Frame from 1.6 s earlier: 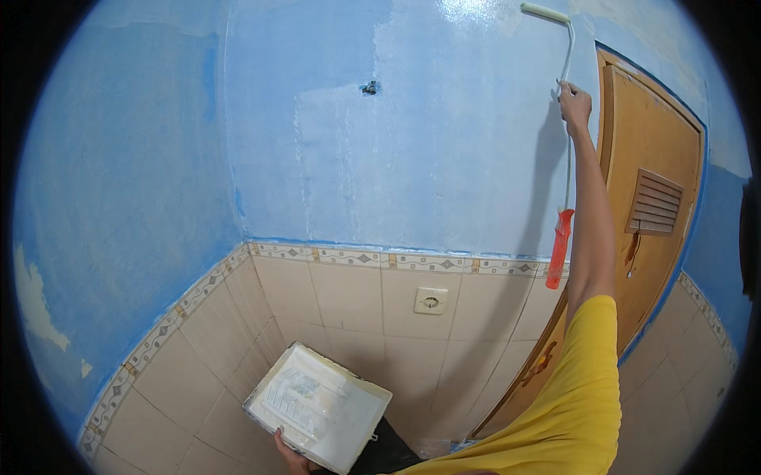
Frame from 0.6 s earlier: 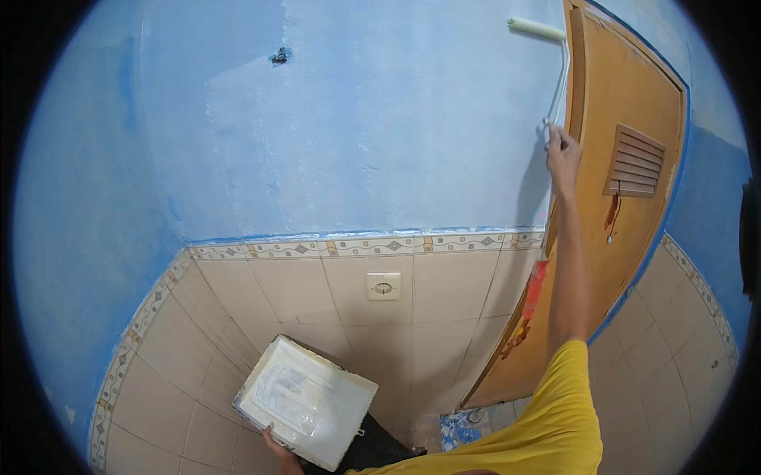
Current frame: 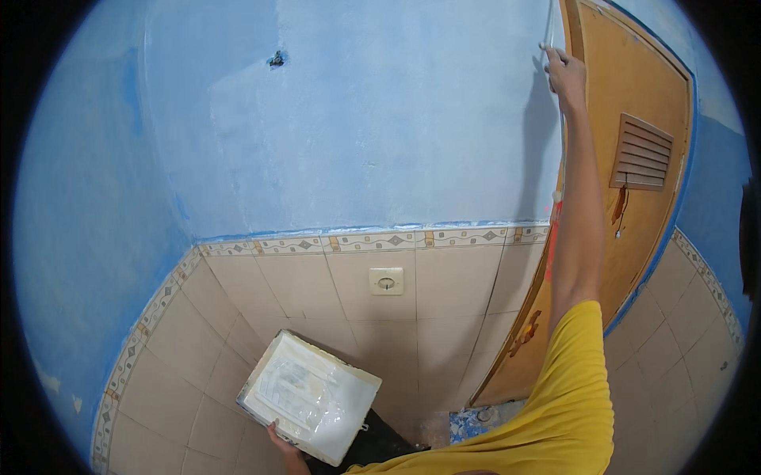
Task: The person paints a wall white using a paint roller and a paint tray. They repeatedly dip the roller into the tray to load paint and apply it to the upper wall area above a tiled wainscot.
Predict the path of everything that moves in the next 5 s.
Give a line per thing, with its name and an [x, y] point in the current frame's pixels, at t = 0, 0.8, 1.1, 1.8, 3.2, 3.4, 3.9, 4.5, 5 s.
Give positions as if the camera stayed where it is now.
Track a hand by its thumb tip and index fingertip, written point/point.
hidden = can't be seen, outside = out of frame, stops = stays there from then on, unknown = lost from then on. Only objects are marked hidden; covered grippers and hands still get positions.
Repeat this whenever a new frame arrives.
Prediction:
paint roller with orange handle: [551, 50] [531, 291] [531, 300] [555, 86] [544, 292] [546, 302] [536, 291] [533, 301] [563, 116]
right hand: [549, 50]/[546, 51] [531, 295]/[527, 287] [530, 304]/[527, 297] [553, 86]/[551, 85] [543, 295]/[540, 288] [543, 307]/[540, 299] [535, 297]/[534, 290] [531, 305]/[531, 299] [559, 119]/[557, 114]

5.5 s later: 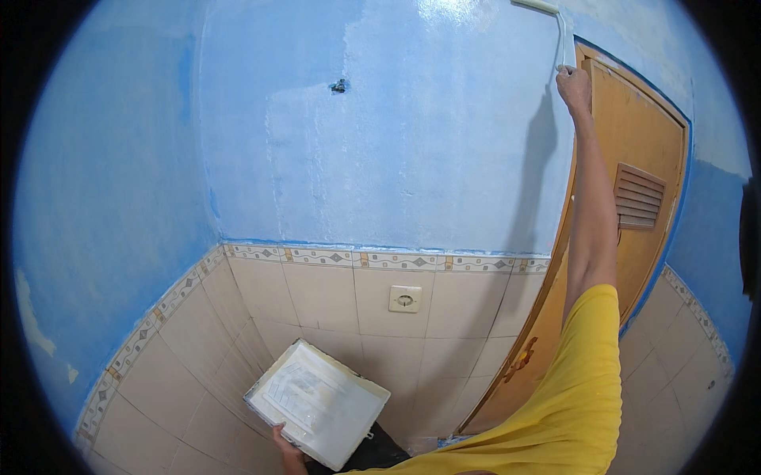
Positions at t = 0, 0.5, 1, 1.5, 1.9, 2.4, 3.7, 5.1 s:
paint roller with orange handle: [566, 71] [537, 279] [515, 328] [528, 221] [515, 297] [481, 318] [502, 93] [467, 322]
right hand: [560, 67]/[561, 68] [535, 280]/[534, 279] [513, 330]/[513, 324] [525, 220]/[527, 228] [511, 297]/[512, 300] [479, 321]/[480, 313] [494, 95]/[500, 100] [464, 324]/[465, 317]

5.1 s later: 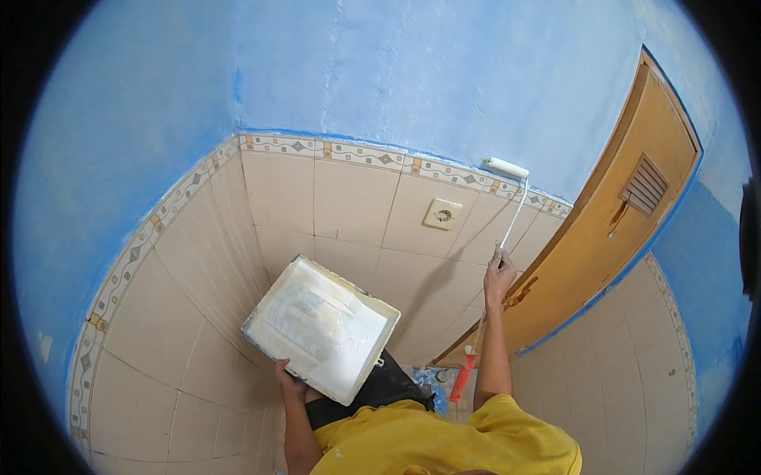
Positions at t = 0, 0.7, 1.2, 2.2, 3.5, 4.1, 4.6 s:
paint roller with orange handle: [501, 248] [470, 244] [481, 194] [534, 43] [512, 59] [478, 114] [439, 230]
right hand: [498, 250]/[497, 243] [467, 246]/[464, 242] [477, 199]/[468, 203] [530, 38]/[524, 43] [511, 57]/[504, 70] [476, 112]/[469, 121] [434, 228]/[428, 236]

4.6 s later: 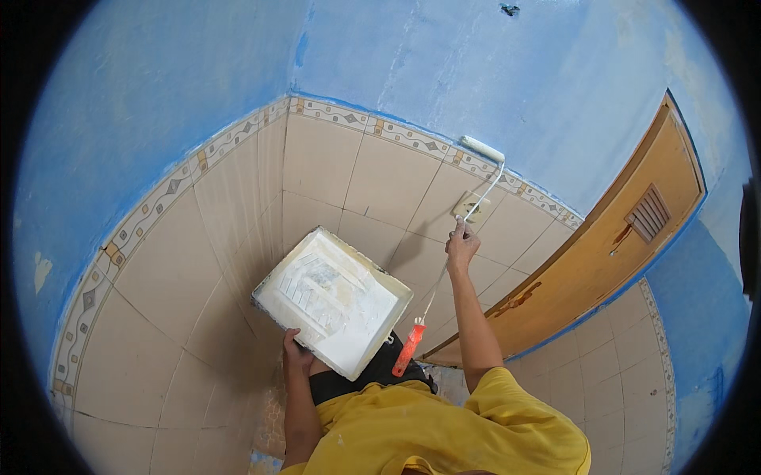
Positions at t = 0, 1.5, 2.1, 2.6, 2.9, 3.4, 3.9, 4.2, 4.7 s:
paint roller with orange handle: [464, 221] [492, 117] [497, 101] [516, 114] [528, 82] [523, 87] [517, 94] [547, 25] outside
right hand: [460, 218]/[452, 225] [489, 115]/[479, 125] [491, 100]/[482, 104] [512, 111]/[505, 114] [523, 77]/[516, 83] [517, 78]/[511, 83] [513, 84]/[505, 91] [540, 18]/[536, 27] outside/[553, 3]

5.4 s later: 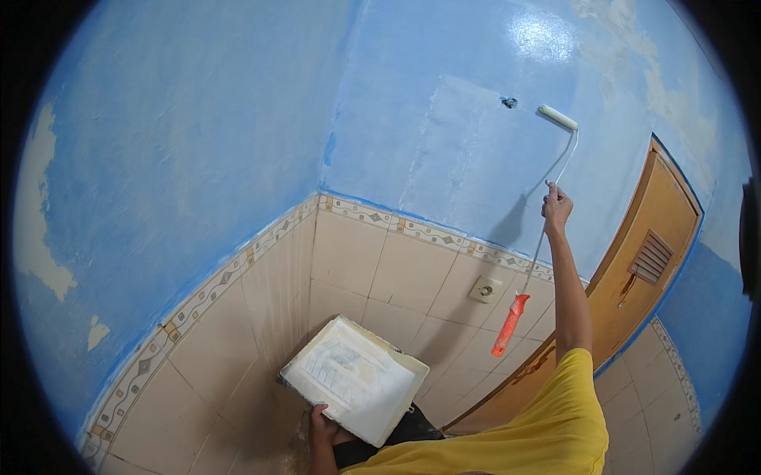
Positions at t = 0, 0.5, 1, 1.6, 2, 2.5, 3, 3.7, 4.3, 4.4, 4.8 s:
paint roller with orange handle: [554, 185] [581, 81] [541, 202] [575, 93] [542, 155] [552, 110] [487, 256] [441, 304] [434, 339] [431, 352] [427, 375]
left hand: [324, 407]/[329, 394] [334, 413]/[328, 397] [326, 408]/[330, 396] [323, 409]/[329, 399] [316, 408]/[318, 397] [317, 403]/[320, 392] [315, 408]/[316, 395] [304, 404]/[310, 395] [317, 408]/[321, 403] [313, 409]/[316, 402] [308, 412]/[313, 405]
right hand: [552, 183]/[545, 183] [575, 77]/[574, 87] [539, 193]/[532, 197] [571, 91]/[565, 93] [541, 147]/[533, 148] [550, 106]/[542, 112] [486, 254]/[476, 252] [442, 307]/[432, 306] [441, 347]/[425, 349] [438, 364]/[421, 368] [434, 395]/[423, 401]

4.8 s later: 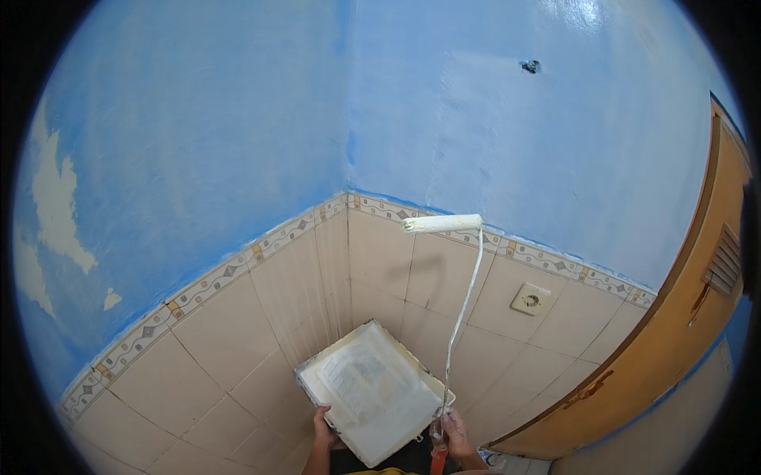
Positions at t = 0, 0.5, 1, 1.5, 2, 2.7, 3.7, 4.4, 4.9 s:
paint roller with orange handle: [446, 392] [436, 362] [439, 365] [435, 361] [423, 357] [429, 342] [473, 216] [489, 131] [503, 44]
right hand: [447, 415]/[436, 419] [432, 375]/[424, 373] [437, 373]/[429, 369] [433, 369]/[426, 364] [421, 362]/[414, 358] [426, 346]/[420, 340] [473, 226]/[464, 221] [489, 136]/[478, 132] [500, 44]/[492, 45]

